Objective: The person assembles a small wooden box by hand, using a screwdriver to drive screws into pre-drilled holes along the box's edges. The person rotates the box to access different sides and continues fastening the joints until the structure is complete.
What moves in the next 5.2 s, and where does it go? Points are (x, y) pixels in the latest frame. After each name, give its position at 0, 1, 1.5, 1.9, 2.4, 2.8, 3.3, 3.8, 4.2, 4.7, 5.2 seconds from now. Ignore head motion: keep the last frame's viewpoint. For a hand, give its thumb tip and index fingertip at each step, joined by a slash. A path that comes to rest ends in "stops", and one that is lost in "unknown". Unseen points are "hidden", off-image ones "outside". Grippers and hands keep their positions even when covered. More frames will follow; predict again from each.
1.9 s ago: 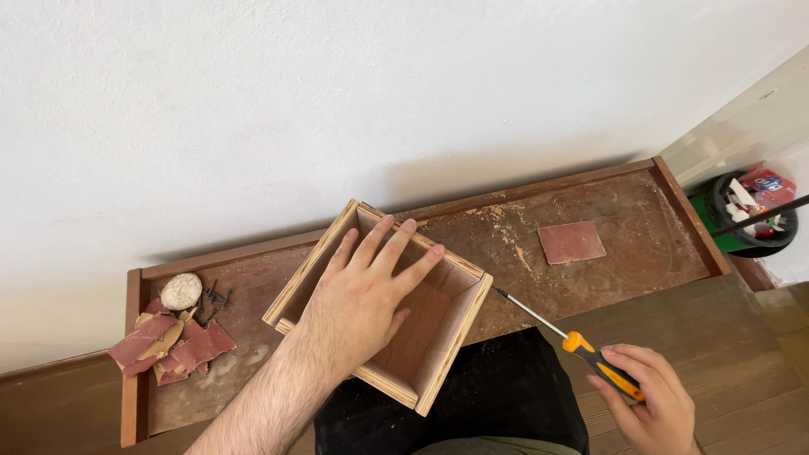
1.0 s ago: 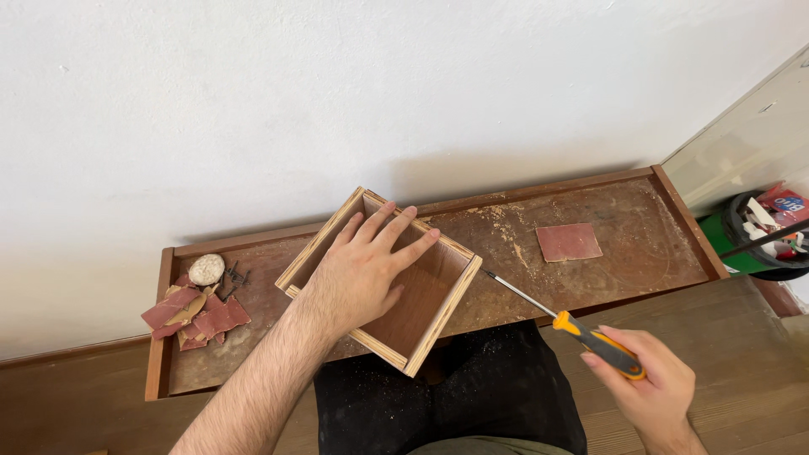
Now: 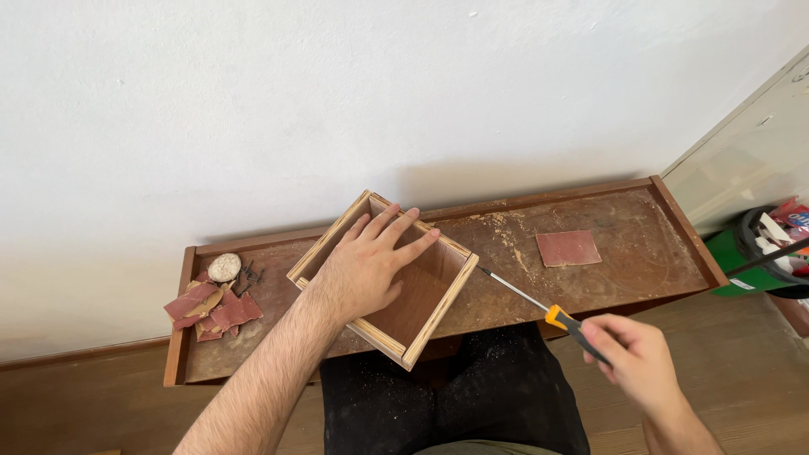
orange and black screwdriver: (561, 320) (553, 314) (550, 314) (551, 311) (548, 312) (548, 308) (549, 308) (548, 306) (548, 306) (545, 311) (551, 300)
left hand: (393, 277)/(435, 232) (390, 271)/(432, 231) (473, 306)/(433, 227) (457, 280)/(430, 225) (458, 279)/(431, 223) (459, 278)/(431, 223) (460, 276)/(432, 222) (459, 278)/(432, 223) stops
right hand: (587, 325)/(577, 336) (568, 322)/(560, 328) (561, 330)/(553, 323) (564, 327)/(566, 314) (557, 327)/(561, 309) (555, 320)/(546, 307) (554, 315)/(549, 322) (555, 324)/(556, 304) (558, 325)/(559, 297) (546, 351)/(548, 315) (558, 314)/(555, 292)

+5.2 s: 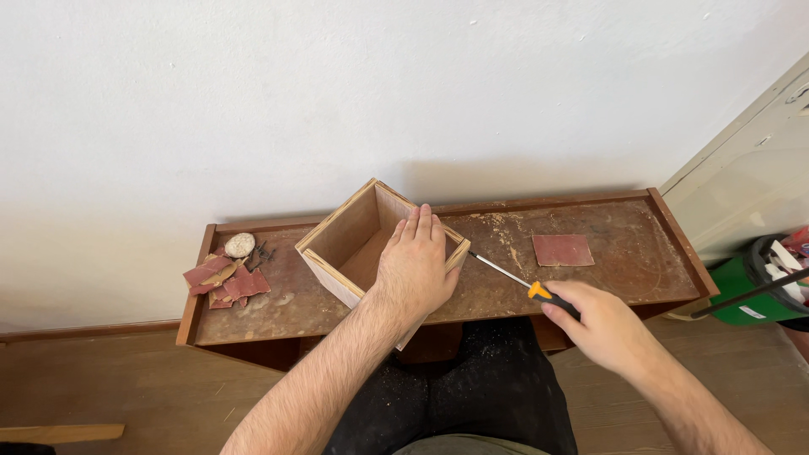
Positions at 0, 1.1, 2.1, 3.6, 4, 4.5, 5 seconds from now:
open plywood box: (379, 259) (379, 257) (380, 257) (381, 258) (384, 257) (393, 266) (367, 290)
orange and black screwdriver: (540, 292) (534, 298) (535, 294) (536, 300) (536, 317) (559, 325) (555, 336)
left hand: (457, 271)/(434, 221) (457, 270)/(433, 221) (458, 266)/(434, 214) (459, 269)/(435, 221) (433, 291)/(425, 262) (404, 320)/(407, 330) (380, 355)/(357, 354)
right hand: (544, 304)/(544, 286) (544, 317)/(536, 324) (543, 310)/(548, 298) (535, 305)/(535, 322) (532, 329)/(565, 347) (560, 337)/(568, 350) (556, 348)/(565, 359)

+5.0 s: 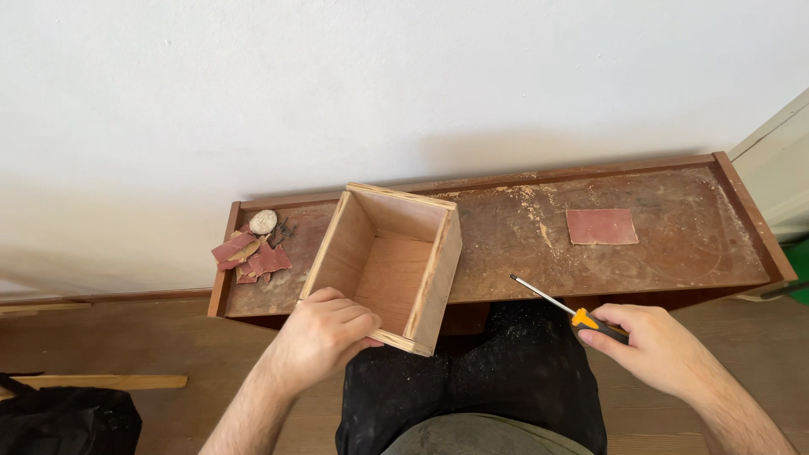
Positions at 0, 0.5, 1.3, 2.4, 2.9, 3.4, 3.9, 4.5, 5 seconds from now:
open plywood box: (383, 267) (370, 264) (374, 243) (369, 229) (377, 228) (377, 228) (377, 228) (369, 232) (367, 221)
orange and black screwdriver: (583, 320) (580, 319) (550, 266) (512, 232) stops
small black screw: hidden hidden hidden hidden hidden hidden hidden (237, 199) (377, 272)
left hand: (386, 336)/(364, 334) (365, 332)/(348, 323) (410, 305)/(389, 305) (429, 238)/(424, 233) (252, 226)/(251, 226) (272, 243)/(271, 238) (279, 226)/(276, 229) (243, 202)/(246, 204) (376, 273)/(375, 269)
right hand: (583, 333)/(593, 344) (581, 332)/(590, 340) (552, 278)/(560, 265) (521, 241)/(512, 218) (523, 240)/(519, 220) (526, 239)/(526, 227) (526, 240)/(526, 229) (379, 326)/(395, 249) (412, 276)/(412, 222)

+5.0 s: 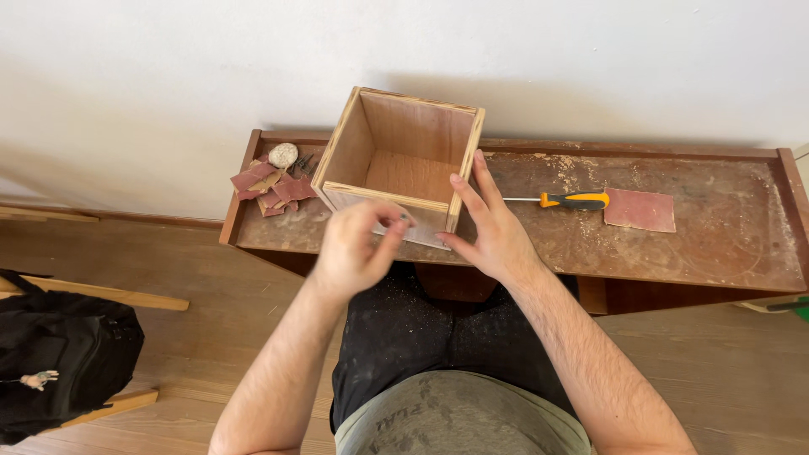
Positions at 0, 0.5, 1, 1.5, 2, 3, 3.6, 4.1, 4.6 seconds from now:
orange and black screwdriver: (549, 200) (549, 200) (549, 200) (549, 200) (549, 200) (549, 200) (567, 195) (563, 214) (560, 213)
small black screw: (407, 221) (485, 243) (471, 205) stops
left hand: (407, 221)/(406, 217) (474, 239)/(472, 244) (429, 217)/(397, 165) (418, 217)/(380, 199) (418, 218)/(381, 200) (430, 219)/(402, 198) (445, 212)/(442, 196) (453, 211)/(430, 202) (453, 210)/(424, 206)
right hand: (439, 232)/(451, 174) (480, 252)/(479, 232) (478, 209)/(475, 206) (468, 207)/(467, 210) (468, 218)/(472, 199) (520, 207)/(521, 187) (597, 213)/(595, 190) (605, 228)/(602, 202) (601, 228)/(597, 201)

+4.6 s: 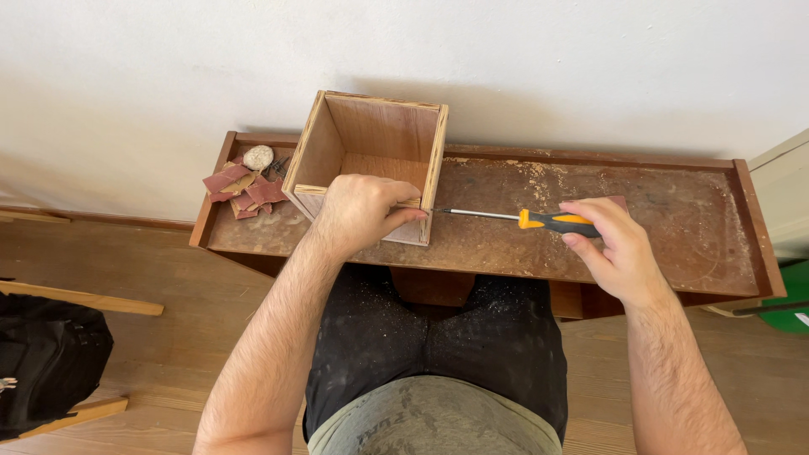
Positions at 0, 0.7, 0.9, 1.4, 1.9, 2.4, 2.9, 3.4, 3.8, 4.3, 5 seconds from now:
left hand: (424, 214)/(396, 210) (414, 215)/(415, 200) (416, 215)/(415, 201) (417, 215)/(415, 201) (416, 214)/(415, 200) (417, 214)/(416, 200) (416, 214)/(416, 198) (424, 214)/(402, 206) (425, 214)/(400, 208) (427, 215)/(403, 206) (417, 216)/(417, 201)
right hand: (567, 234)/(563, 207) (603, 224)/(589, 228) (595, 223)/(584, 243) (577, 242)/(584, 216) (572, 251)/(589, 208) (568, 232)/(567, 213) (571, 219)/(564, 212) (569, 253)/(581, 214) (568, 249)/(580, 211) (573, 231)/(572, 216) (570, 232)/(576, 209)

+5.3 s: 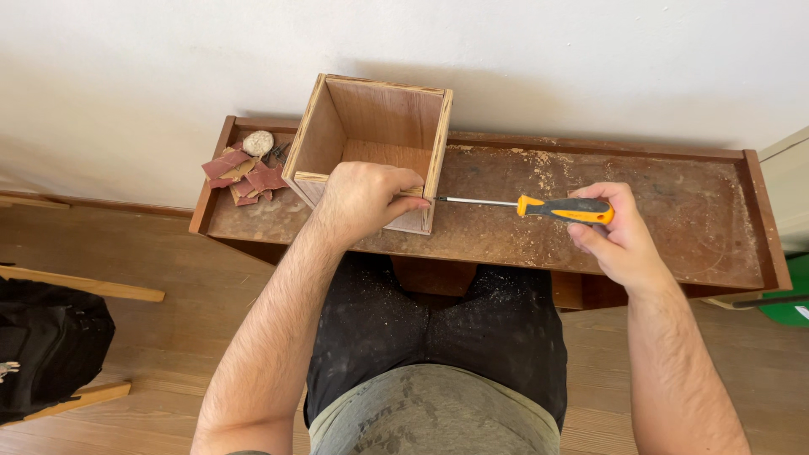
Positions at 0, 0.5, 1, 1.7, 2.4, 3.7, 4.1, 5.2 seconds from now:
right hand: (577, 225)/(587, 199) (572, 215)/(571, 227) (577, 212)/(578, 191) (565, 218)/(565, 201) (576, 209)/(572, 204) (566, 214)/(561, 199) (539, 216)/(559, 205) (540, 187)/(556, 223)

